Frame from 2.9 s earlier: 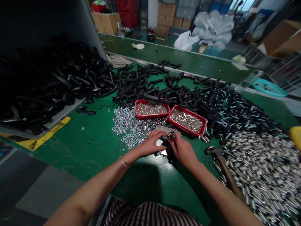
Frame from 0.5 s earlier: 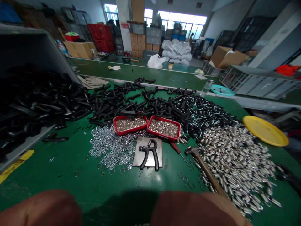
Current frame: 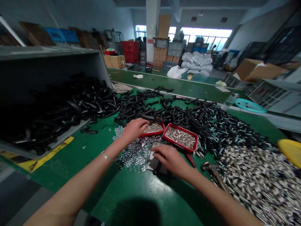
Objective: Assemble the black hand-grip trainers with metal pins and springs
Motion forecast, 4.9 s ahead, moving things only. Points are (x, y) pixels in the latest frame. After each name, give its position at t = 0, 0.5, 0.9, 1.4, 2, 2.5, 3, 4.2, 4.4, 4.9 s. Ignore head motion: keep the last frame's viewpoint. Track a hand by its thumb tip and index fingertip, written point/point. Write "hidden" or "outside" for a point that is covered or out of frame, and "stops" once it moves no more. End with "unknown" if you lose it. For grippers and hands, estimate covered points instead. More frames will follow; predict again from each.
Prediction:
black hand-grip trainer: (160, 163) (164, 160) (164, 160) (167, 160) (167, 160) (167, 160) (166, 161) (168, 163) (168, 161) (166, 161)
left hand: (147, 126)/(149, 125) (143, 127)/(144, 127) (152, 135)/(153, 135) (164, 154)/(164, 154) (164, 155)/(162, 156) (161, 160)/(164, 155) (159, 161)/(164, 155) (167, 157)/(166, 158) (165, 157)/(165, 158) (163, 163)/(162, 156)
right hand: (155, 155)/(150, 152) (156, 128)/(157, 129) (156, 128)/(156, 128) (157, 128)/(156, 128) (158, 124)/(157, 124) (171, 153)/(170, 153) (167, 154)/(167, 156) (197, 173)/(191, 167) (217, 184)/(215, 176) (209, 178)/(211, 180)

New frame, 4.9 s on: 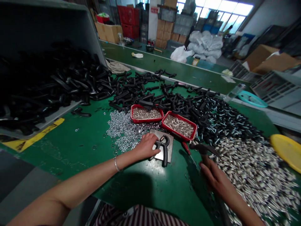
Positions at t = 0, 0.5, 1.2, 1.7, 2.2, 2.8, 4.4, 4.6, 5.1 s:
black hand-grip trainer: (162, 148) (161, 149) (161, 149) (161, 149) (162, 148) (165, 148) (75, 148) (84, 148) (84, 148)
wooden-handled hammer: (208, 166) (174, 147) (185, 156) (189, 156) (193, 156) (197, 134) hidden (230, 171) (230, 171)
left hand: (159, 150)/(158, 142) (145, 121)/(146, 120) (139, 109)/(138, 110) (168, 133)/(168, 135) (168, 134)/(168, 136) (167, 144)/(167, 140) (97, 146)/(103, 137) (116, 142)/(121, 138) (122, 142)/(124, 139)
right hand: (203, 166)/(203, 167) (173, 150)/(174, 154) (181, 159)/(180, 164) (181, 156)/(180, 160) (181, 154)/(181, 161) (185, 141)/(183, 144) unknown

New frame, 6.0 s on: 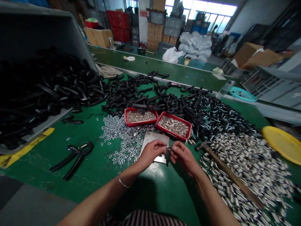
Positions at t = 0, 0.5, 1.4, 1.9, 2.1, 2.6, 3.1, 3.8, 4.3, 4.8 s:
short black grip handle: (73, 121) (73, 121) (73, 121) (73, 121) (77, 112) (158, 142) (160, 166) (156, 135) (159, 136) (161, 139)
metal spring with black adjuster: (168, 153) (167, 152) (165, 145) (167, 148) (164, 143) (166, 147) (169, 158) (155, 129) (160, 132) (162, 134)
left hand: (168, 148)/(167, 146) (167, 148)/(166, 148) (161, 148)/(162, 146) (74, 113)/(66, 122) (82, 113)/(77, 116) (159, 147)/(159, 139) (169, 167)/(169, 162) (162, 129)/(161, 132) (162, 132)/(163, 132) (164, 135)/(165, 135)
right hand: (175, 147)/(175, 148) (171, 148)/(170, 148) (167, 143)/(168, 141) (171, 145)/(173, 143) (168, 141)/(170, 139) (170, 144)/(172, 142) (170, 150)/(169, 150) (192, 150)/(192, 152) (166, 137)/(167, 137) (166, 139)/(166, 143)

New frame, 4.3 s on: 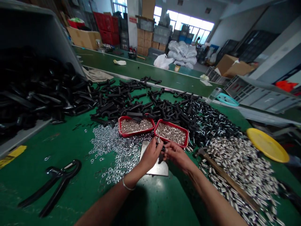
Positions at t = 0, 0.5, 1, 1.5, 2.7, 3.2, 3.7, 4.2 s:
short black grip handle: (157, 147) (160, 150) (155, 145) (154, 147) (156, 148) (160, 155) (159, 153) hidden
metal spring with black adjuster: (159, 143) (161, 146) (152, 138) (153, 139) (158, 143) (164, 151) (161, 148) hidden
left hand: (161, 143)/(161, 142) (164, 146)/(164, 146) (158, 138)/(159, 140) (159, 139)/(160, 140) (161, 143)/(161, 146) (166, 149)/(167, 148) (162, 147)/(164, 147) (164, 154)/(163, 154)
right hand: (166, 149)/(166, 149) (166, 151)/(166, 155) (195, 143)/(196, 145) (178, 150)/(179, 147) (162, 155)/(163, 158) (167, 153)/(161, 168) (164, 158)/(165, 163) (166, 164)/(165, 171)

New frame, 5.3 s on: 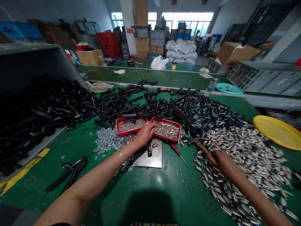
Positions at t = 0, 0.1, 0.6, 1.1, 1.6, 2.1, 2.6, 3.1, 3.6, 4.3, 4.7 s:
wooden-handled hammer: (209, 154) (209, 154) (192, 154) (176, 154) (174, 154) (172, 152) (165, 149) hidden hidden hidden hidden
short black grip handle: (143, 150) (143, 150) (143, 148) (142, 147) (134, 149) (134, 149) (142, 149) (141, 151) (141, 151) (157, 160) (159, 185)
hooked black grip handle: (130, 116) (130, 116) (130, 116) (130, 116) (130, 116) (130, 116) (130, 116) (130, 116) (133, 112) (149, 156) (142, 184)
metal spring with black adjuster: (154, 146) (154, 146) (154, 146) (154, 146) (154, 146) (154, 146) (154, 146) (152, 153) (152, 152) (160, 153) (160, 162)
left hand: (155, 127)/(158, 127) (150, 132)/(153, 132) (148, 141)/(146, 144) (149, 142)/(146, 142) (150, 141)/(150, 142) (154, 148)/(152, 142) (150, 159)/(148, 139) (128, 117)/(131, 113) (132, 116)/(132, 112) (152, 155)/(152, 152) (149, 174)/(150, 172)
right hand: (208, 156)/(211, 158) (207, 155)/(211, 158) (190, 155)/(191, 155) (174, 158)/(175, 156) (173, 156)/(173, 155) (173, 155)/(173, 153) (166, 153)/(165, 152) (157, 150)/(153, 147) (152, 155)/(153, 150) (160, 152)/(158, 150) (158, 169)/(159, 173)

